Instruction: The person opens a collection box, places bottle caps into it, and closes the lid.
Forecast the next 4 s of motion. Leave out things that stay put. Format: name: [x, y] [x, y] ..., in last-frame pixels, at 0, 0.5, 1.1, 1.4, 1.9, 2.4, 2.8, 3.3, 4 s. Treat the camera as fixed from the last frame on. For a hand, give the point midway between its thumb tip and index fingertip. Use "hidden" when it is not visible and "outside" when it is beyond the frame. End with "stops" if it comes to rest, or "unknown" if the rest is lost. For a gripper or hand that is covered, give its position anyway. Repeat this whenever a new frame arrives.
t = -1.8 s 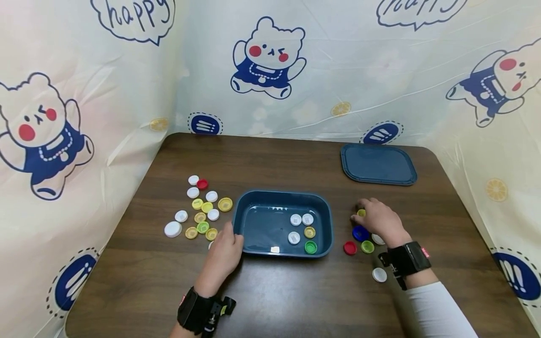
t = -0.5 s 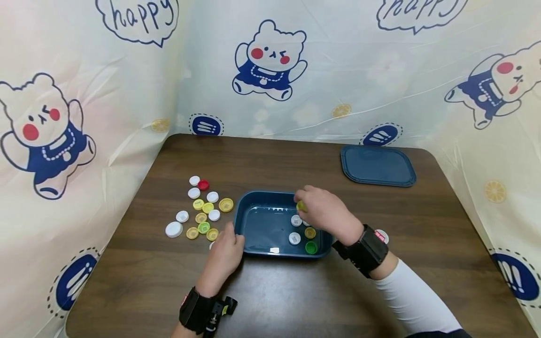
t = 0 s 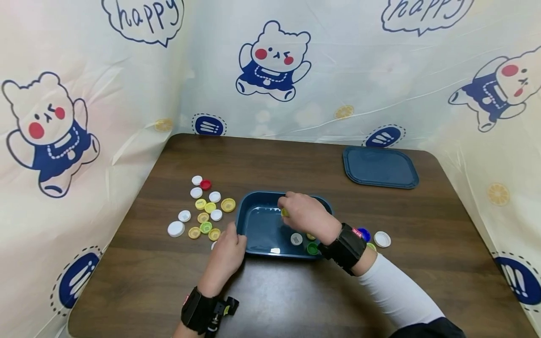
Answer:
blue bottle cap: [364, 234] [364, 234] [364, 234] [364, 234] [361, 233] [361, 234] [352, 221] [307, 213] [279, 232]
right hand: [274, 216] [284, 206] [335, 207] [345, 220] [347, 233] [349, 236] [339, 223] [295, 215] [269, 224]

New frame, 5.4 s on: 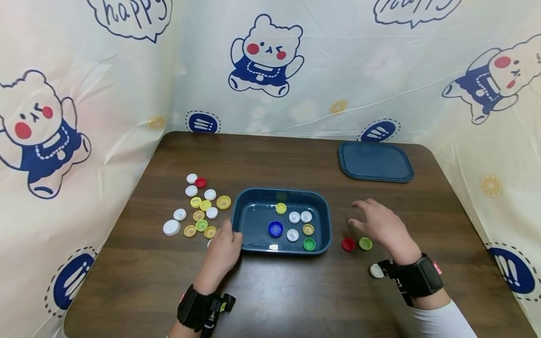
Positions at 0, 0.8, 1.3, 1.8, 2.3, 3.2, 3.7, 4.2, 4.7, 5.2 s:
large white bottle cap: hidden [378, 231] [372, 224] [340, 208] [291, 205] [280, 215] stops
right hand: [343, 215] [367, 231] [359, 224] [328, 209] [280, 209] [271, 210] [294, 209] [327, 217] [336, 238] [335, 248]

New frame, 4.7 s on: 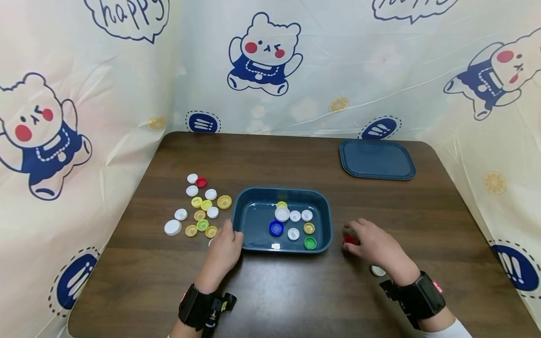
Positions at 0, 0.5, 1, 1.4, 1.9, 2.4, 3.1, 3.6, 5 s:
red bottle cap: [349, 241] [349, 244] [348, 229] [329, 215] [305, 211] [302, 227] stops
lime green bottle cap: hidden hidden hidden hidden hidden hidden hidden [368, 242] [324, 216]
right hand: [337, 237] [336, 247] [335, 233] [315, 220] [292, 216] [294, 215] [333, 226] [352, 244] [312, 220]

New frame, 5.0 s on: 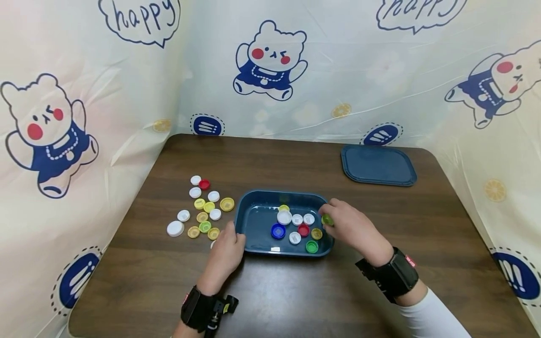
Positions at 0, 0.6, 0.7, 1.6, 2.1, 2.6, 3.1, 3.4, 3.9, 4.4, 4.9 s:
lime green bottle cap: [327, 220] [313, 226] [315, 225] stops
white bottle cap: [379, 273] [379, 273] [379, 273] [379, 273] [379, 273] [379, 273] [377, 271] [371, 258] [342, 232] [318, 226] [312, 228]
right hand: [315, 223] [302, 229] [302, 228] [332, 228] [354, 252] [359, 268] [362, 271] [356, 262] [329, 235] [305, 230] [298, 231]

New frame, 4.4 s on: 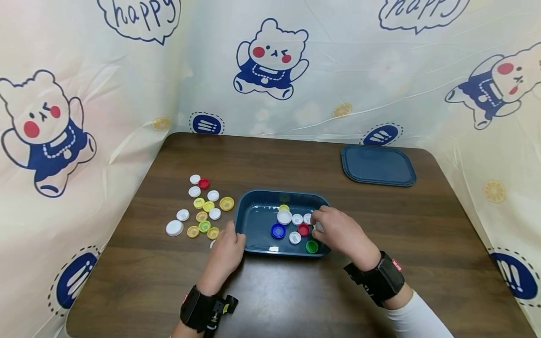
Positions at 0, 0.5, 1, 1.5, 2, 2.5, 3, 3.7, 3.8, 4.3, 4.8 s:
left hand: [230, 231] [231, 232] [230, 232] [230, 233] [230, 230] [226, 217] [186, 180] [192, 176] [192, 176] [193, 177] [217, 172]
right hand: [306, 230] [299, 231] [307, 211] [313, 206] [319, 211] stops

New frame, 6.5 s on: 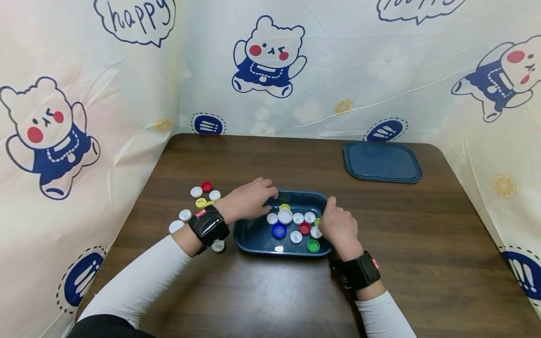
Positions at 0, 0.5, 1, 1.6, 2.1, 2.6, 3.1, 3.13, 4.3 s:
white bottle cap: [196, 192] [196, 192] [196, 192] [196, 187] [197, 184] [230, 184] [256, 205] [257, 206] [257, 224]
left hand: [265, 205] [225, 180] [193, 183] [193, 189] [191, 186] [225, 187] [254, 209] [254, 210] [254, 217]

